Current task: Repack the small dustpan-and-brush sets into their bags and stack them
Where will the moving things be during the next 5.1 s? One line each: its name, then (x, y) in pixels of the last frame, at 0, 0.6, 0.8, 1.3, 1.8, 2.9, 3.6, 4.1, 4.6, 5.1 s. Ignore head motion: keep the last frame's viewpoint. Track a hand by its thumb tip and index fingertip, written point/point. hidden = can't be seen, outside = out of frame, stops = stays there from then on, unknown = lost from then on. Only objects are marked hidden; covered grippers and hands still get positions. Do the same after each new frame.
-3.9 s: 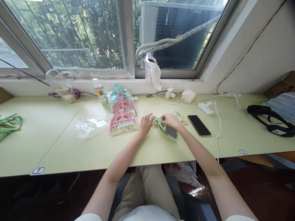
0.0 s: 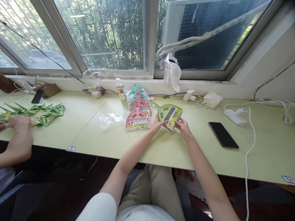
green dustpan: (167, 114) (168, 116) (169, 116) (178, 110) (177, 116) (174, 115) (169, 113) (176, 112) (170, 113) (171, 113)
green hand brush: (168, 114) (169, 116) (169, 116) (178, 110) (178, 116) (174, 114) (170, 112) (176, 112) (171, 112) (171, 112)
green set's label card: (173, 119) (174, 119) (174, 119) (184, 115) (184, 118) (179, 117) (176, 117) (181, 116) (176, 116) (177, 116)
green set's clear plastic bag: (112, 119) (111, 122) (113, 123) (138, 103) (150, 110) (152, 106) (157, 98) (161, 99) (164, 104) (167, 106)
left hand: (168, 121)/(162, 112) (109, 130)/(110, 125) (107, 128)/(108, 128) (144, 110)/(146, 107) (157, 116)/(161, 116) (153, 116)/(159, 112) (152, 107)/(145, 103) (157, 110)/(154, 102) (163, 114)/(162, 110) (166, 115)/(167, 115)
right hand: (174, 121)/(175, 118) (175, 121)/(176, 118) (175, 121)/(177, 119) (183, 118)/(185, 116) (185, 120)/(186, 117) (180, 118)/(182, 116) (177, 118)/(178, 117) (180, 118)/(183, 117) (176, 118)/(178, 117) (178, 118)/(179, 116)

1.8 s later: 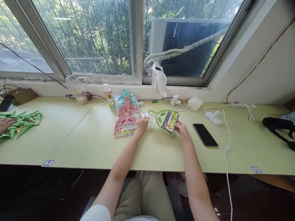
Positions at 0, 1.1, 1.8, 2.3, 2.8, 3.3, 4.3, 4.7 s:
green dustpan: (165, 120) (162, 119) (158, 117) (164, 116) (159, 117) (159, 117) (162, 114) (167, 117)
green hand brush: (166, 120) (162, 118) (158, 116) (164, 116) (159, 116) (159, 116) (163, 113) (167, 117)
green set's label card: (171, 122) (167, 121) (163, 121) (168, 120) (163, 120) (164, 120) (167, 119) (169, 125)
green set's clear plastic bag: (140, 115) (141, 111) (145, 103) (149, 104) (152, 108) (155, 110) (161, 110) (164, 113)
left hand: (147, 121)/(150, 120) (142, 121)/(148, 116) (140, 112)/(134, 108) (146, 114)/(143, 107) (151, 118)/(151, 114) (154, 119)/(156, 119) (162, 124)/(157, 117) (165, 128)/(161, 120)
right hand: (173, 123)/(174, 121) (167, 122)/(169, 119) (164, 122)/(166, 120) (168, 121)/(170, 121) (164, 122)/(166, 120) (166, 122)/(167, 119) (167, 121)/(170, 120) (177, 120)/(179, 121)

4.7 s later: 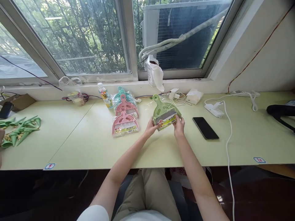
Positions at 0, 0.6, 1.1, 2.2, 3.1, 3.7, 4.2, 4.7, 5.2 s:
green dustpan: (165, 114) (165, 114) (159, 111) (161, 112) (157, 111) (155, 115) (160, 117) stops
green hand brush: (164, 113) (165, 114) (159, 111) (161, 110) (157, 111) (155, 114) (160, 115) stops
green set's label card: (167, 122) (167, 122) (164, 116) (164, 115) (160, 116) (157, 118) (163, 120) stops
green set's clear plastic bag: (161, 109) (163, 111) (158, 109) (160, 110) (157, 113) (155, 116) (160, 117) stops
left hand: (163, 125)/(159, 117) (163, 127)/(159, 117) (158, 121)/(154, 115) (157, 119)/(153, 115) (154, 119)/(150, 115) (152, 120)/(151, 117) (157, 127)/(155, 122) (156, 119)/(150, 113) (153, 119)/(151, 115)
right hand: (175, 115)/(177, 116) (175, 115)/(178, 117) (164, 118)/(166, 116) (163, 119)/(167, 116) (163, 119)/(163, 118) (170, 116)/(170, 117) (172, 116)/(174, 118) (172, 119)/(180, 117) (170, 119)/(177, 116)

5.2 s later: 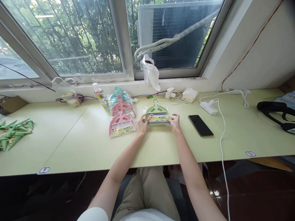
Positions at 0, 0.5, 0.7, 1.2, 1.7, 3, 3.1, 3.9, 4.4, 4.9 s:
green dustpan: (157, 114) (161, 112) (161, 109) stops
green hand brush: (157, 112) (161, 111) (161, 108) stops
green set's label card: (157, 117) (164, 114) (163, 111) (160, 108) stops
green set's clear plastic bag: (157, 114) (161, 112) (161, 109) (159, 106) (159, 106) (161, 107) stops
pink dustpan: (122, 124) (122, 124) (122, 124) (122, 124) (122, 124) (124, 126) (128, 126) (142, 111) (148, 114) (146, 117)
pink hand brush: (122, 122) (122, 122) (122, 122) (122, 122) (122, 122) (124, 124) (127, 124) (142, 110) (147, 113) (146, 117)
pink set's label card: (123, 130) (123, 130) (123, 130) (123, 130) (123, 130) (125, 133) (128, 132) (145, 117) (152, 120) (153, 121)
pink set's clear plastic bag: (123, 126) (123, 126) (123, 126) (123, 126) (123, 126) (123, 128) (126, 129) (141, 112) (145, 115) (139, 118)
left hand: (150, 118)/(147, 115) (161, 120)/(165, 116) (163, 120)/(165, 115) (158, 115)/(161, 112) (159, 115)/(160, 111) (117, 129)/(114, 131) (121, 129)/(119, 129) (137, 115)/(137, 113) (139, 115)/(142, 114) (130, 113)/(134, 113)
right hand: (166, 117)/(173, 115) (170, 115)/(175, 112) (170, 112)/(173, 108) (167, 114)/(164, 111) (166, 114)/(164, 110) (148, 123)/(147, 122) (146, 123)/(144, 122) (147, 123)/(146, 126) (154, 118)/(157, 115) (154, 118)/(156, 113)

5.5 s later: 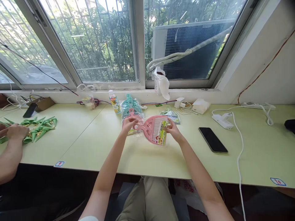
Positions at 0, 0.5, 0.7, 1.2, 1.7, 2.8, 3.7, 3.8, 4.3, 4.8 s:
pink dustpan: (154, 129) (159, 125) (159, 124) (161, 124) (161, 135) (158, 130) (165, 143) stops
pink hand brush: (154, 128) (159, 124) (159, 123) (161, 123) (160, 133) (182, 129) (192, 141) stops
pink set's label card: (162, 133) (166, 129) (166, 128) (169, 128) (194, 135) hidden (192, 131) stops
pink set's clear plastic bag: (138, 128) (113, 129) (102, 130) stops
right hand: (163, 128)/(165, 118) (168, 124)/(170, 119) (168, 124)/(170, 120) (171, 124)/(171, 120) (197, 130)/(199, 120) (180, 123)/(177, 124) (192, 136)/(197, 135) (191, 136)/(196, 136) (196, 133)/(198, 134) (191, 136)/(197, 136)

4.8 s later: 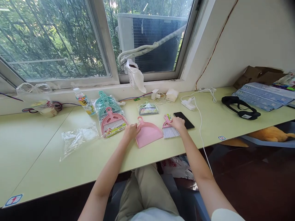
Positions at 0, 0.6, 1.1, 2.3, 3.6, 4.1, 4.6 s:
pink dustpan: (148, 133) (156, 132) (156, 134) (145, 126) (138, 118) stops
pink hand brush: (169, 128) (169, 124) (155, 133) (144, 125) (138, 117) stops
pink set's label card: (169, 117) (169, 117) (169, 117) (169, 117) (147, 118) (144, 118) (144, 120)
left hand: (139, 126)/(137, 129) (146, 129)/(144, 135) (139, 128)/(143, 123) (143, 124)/(144, 120) (140, 123)/(136, 117) (140, 122)/(136, 117) (142, 125)/(137, 118)
right hand: (169, 123)/(173, 122) (164, 121)/(165, 120) (150, 128)/(151, 126) (144, 117)/(145, 117) (148, 115)/(148, 117) (145, 117)/(147, 119) (146, 118)/(147, 119)

